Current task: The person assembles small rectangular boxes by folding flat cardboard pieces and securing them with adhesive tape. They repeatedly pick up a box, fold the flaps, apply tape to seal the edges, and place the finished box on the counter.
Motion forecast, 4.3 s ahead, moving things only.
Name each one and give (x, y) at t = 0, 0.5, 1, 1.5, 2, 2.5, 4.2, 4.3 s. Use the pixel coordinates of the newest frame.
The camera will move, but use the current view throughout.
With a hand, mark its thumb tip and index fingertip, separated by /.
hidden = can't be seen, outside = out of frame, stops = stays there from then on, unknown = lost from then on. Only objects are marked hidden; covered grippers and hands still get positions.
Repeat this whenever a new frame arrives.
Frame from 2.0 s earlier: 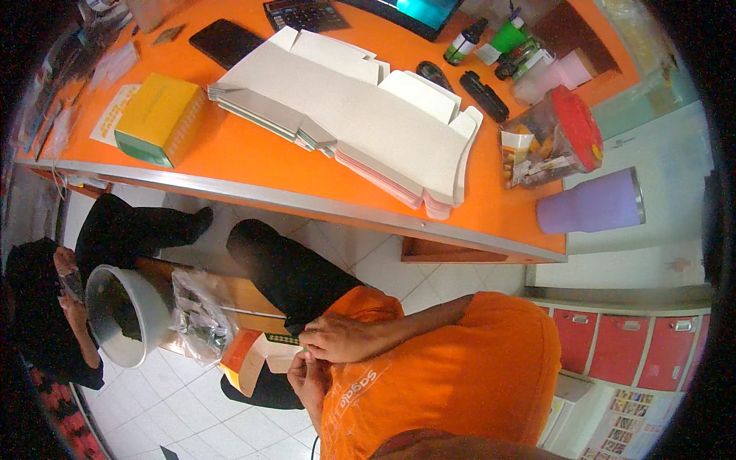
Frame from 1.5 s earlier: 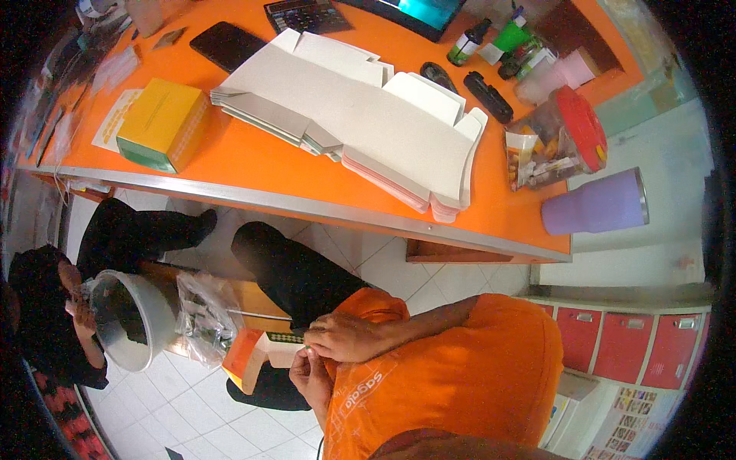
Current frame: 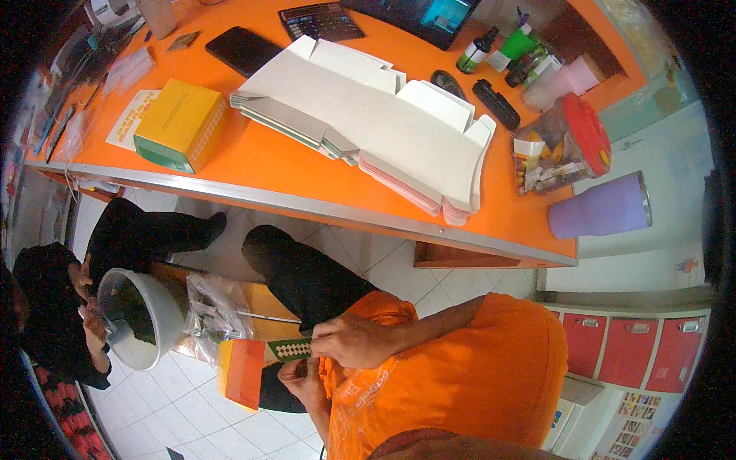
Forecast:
yellow and green cardboard box: (259, 366) (252, 366) (246, 364) (265, 342) (261, 346) (258, 353) (295, 353) (300, 352)
left hand: (311, 355)/(307, 354) (309, 350)/(295, 345) (308, 355)/(282, 349) (264, 372)/(267, 348) (253, 384)/(245, 362) (255, 378)/(254, 348) (248, 326)/(256, 321) (248, 325)/(257, 323)
right hand: (326, 355)/(319, 355) (315, 359)/(314, 354) (311, 368)/(314, 348) (297, 373)/(281, 351) (296, 359)/(270, 350) (279, 358)/(253, 349) (279, 301)/(265, 296) (279, 303)/(267, 299)

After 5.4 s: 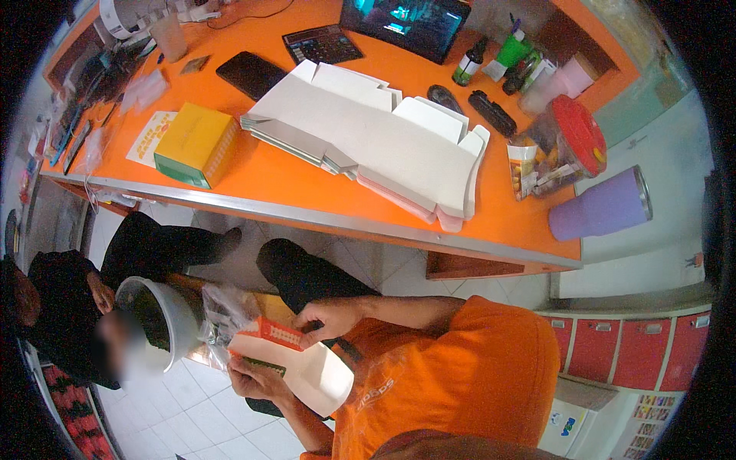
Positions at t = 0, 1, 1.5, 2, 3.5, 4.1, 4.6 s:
yellow and green cardboard box: (290, 362) (307, 363) (313, 361) (298, 343) (204, 143) (255, 308) (287, 301)
yellow and green cardboard box: (195, 144) (195, 144) (195, 144) (195, 144) (195, 144) (229, 357) (275, 331)
left hand: (232, 355)/(242, 346) (301, 374)/(276, 370) (292, 372)/(280, 361) (288, 358)/(264, 350) (274, 305)/(254, 285) (161, 358)/(159, 326) (264, 338)/(267, 334)
right hand: (297, 344)/(296, 339) (317, 362)/(295, 335) (314, 348)/(300, 338) (309, 333)/(293, 297) (188, 174)/(188, 113) (264, 327)/(240, 322) (317, 297)/(289, 287)

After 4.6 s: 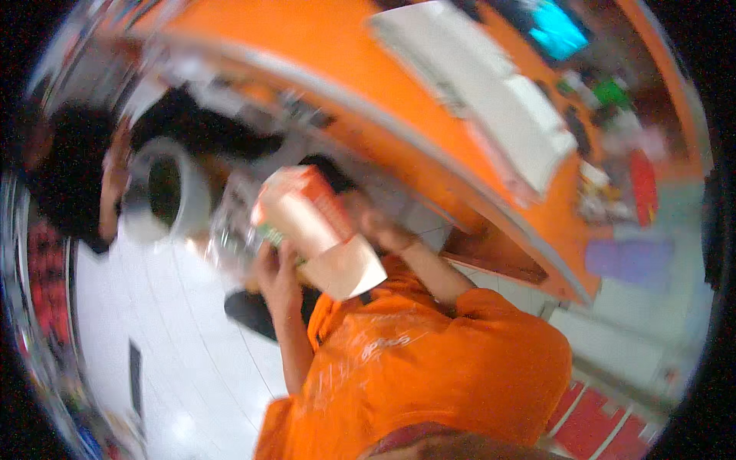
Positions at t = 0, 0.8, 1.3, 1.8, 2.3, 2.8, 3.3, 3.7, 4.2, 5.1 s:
yellow and green cardboard box: (328, 213) hidden hidden (348, 238) (278, 24) (266, 6) (259, 8) outside outside (316, 21)
yellow and green cardboard box: (316, 233) (331, 263) (330, 263) (311, 234) outside outside (244, 5) outside outside hidden
left hand: (286, 242)/(289, 240) (307, 253)/(299, 246) (289, 254)/(296, 248) (258, 233)/(259, 218) outside outside (241, 53)/(297, 30) outside outside (260, 21)/(269, 5)
right hand: (365, 218)/(334, 200) (340, 232)/(336, 207) (341, 230)/(330, 237) (383, 202)/(335, 222) (314, 22)/(306, 0) (275, 34)/outside (263, 44)/(284, 8) (272, 2)/outside (287, 40)/outside (265, 38)/(268, 18)

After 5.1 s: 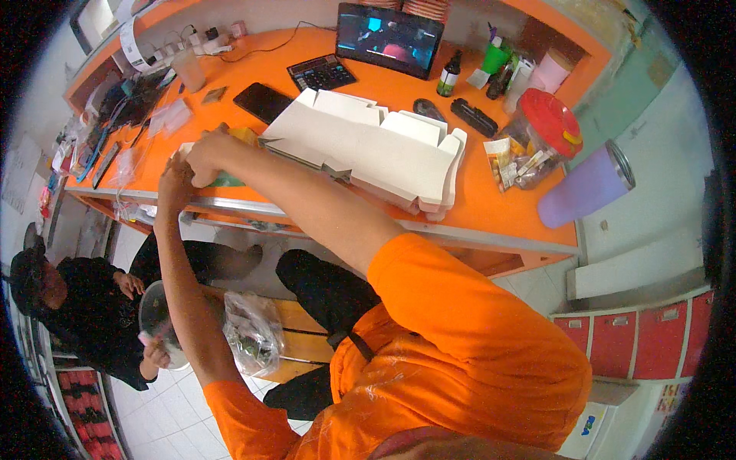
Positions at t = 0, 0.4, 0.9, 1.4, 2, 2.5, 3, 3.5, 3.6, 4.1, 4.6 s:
printed cardboard box blank: hidden hidden hidden hidden (319, 125) (356, 139) (366, 84) (250, 348) (251, 340) (258, 325) (252, 308)
left hand: (192, 167)/(192, 150) (198, 169)/(192, 152) (192, 146)/(188, 146) (186, 151)/(180, 158) (182, 170)/(178, 159) (203, 158)/(194, 145) (383, 233)/(373, 194) (285, 381)/(270, 368) (258, 352)/(253, 346) (213, 305)/(226, 302) (314, 325)/(281, 316)
right hand: (199, 184)/(196, 165) (207, 188)/(209, 138) (215, 189)/(210, 146) (206, 183)/(201, 154) (286, 194)/(299, 152) (376, 169)/(382, 162) (422, 83)/(421, 78) (309, 370)/(287, 361) (312, 360)/(290, 352) (284, 309)/(269, 306) (282, 251)/(272, 253)

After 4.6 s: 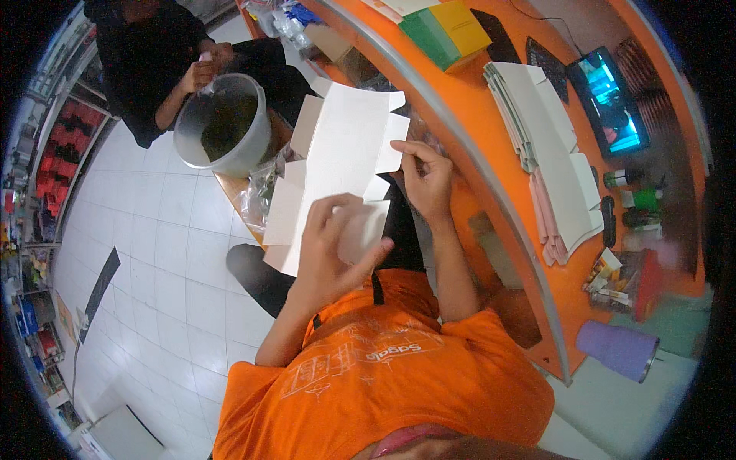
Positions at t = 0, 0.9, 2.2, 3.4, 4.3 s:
printed cardboard box blank: (339, 172) (296, 179) (302, 225) (311, 262) (327, 220)
left hand: (385, 243)/(365, 207) (322, 240)/(326, 210) (324, 229)/(317, 221) (314, 230)/(312, 219) (352, 263)/(349, 219)
right hand: (404, 154)/(394, 147) (347, 230)/(345, 209) (360, 224)/(356, 217) (353, 256)/(355, 248) (349, 225)/(352, 205)

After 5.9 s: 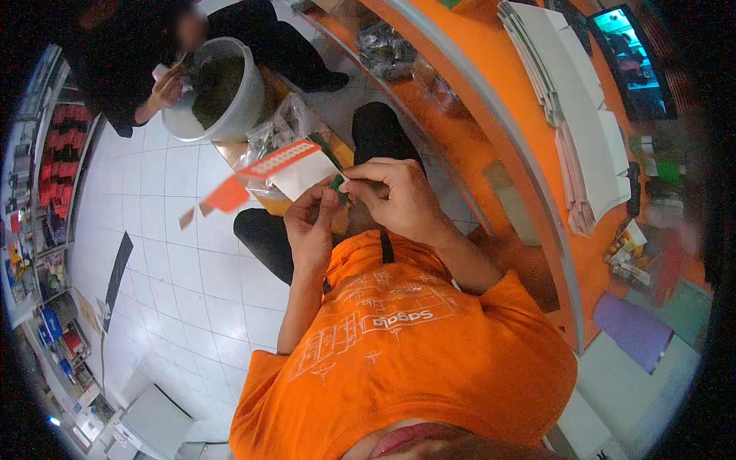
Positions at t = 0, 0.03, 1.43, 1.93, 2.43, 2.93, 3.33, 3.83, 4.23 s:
printed cardboard box blank: (287, 172) (288, 176) (305, 181) (333, 172) (329, 168) (328, 164) (343, 165) (337, 175) (338, 164)
left hand: (330, 188)/(338, 191) (332, 188)/(339, 192) (338, 196)/(314, 171) (306, 175)/(297, 163) (323, 187)/(319, 179) (322, 186)/(319, 186) (335, 187)/(332, 186) (358, 190)/(351, 182) (331, 192)/(329, 180)
right hand: (352, 183)/(349, 173) (352, 183)/(350, 172) (343, 186)/(372, 179) (335, 215)/(333, 176) (352, 197)/(351, 177) (368, 186)/(361, 172) (376, 180)/(375, 174) (372, 183)/(372, 175) (363, 206)/(362, 196)

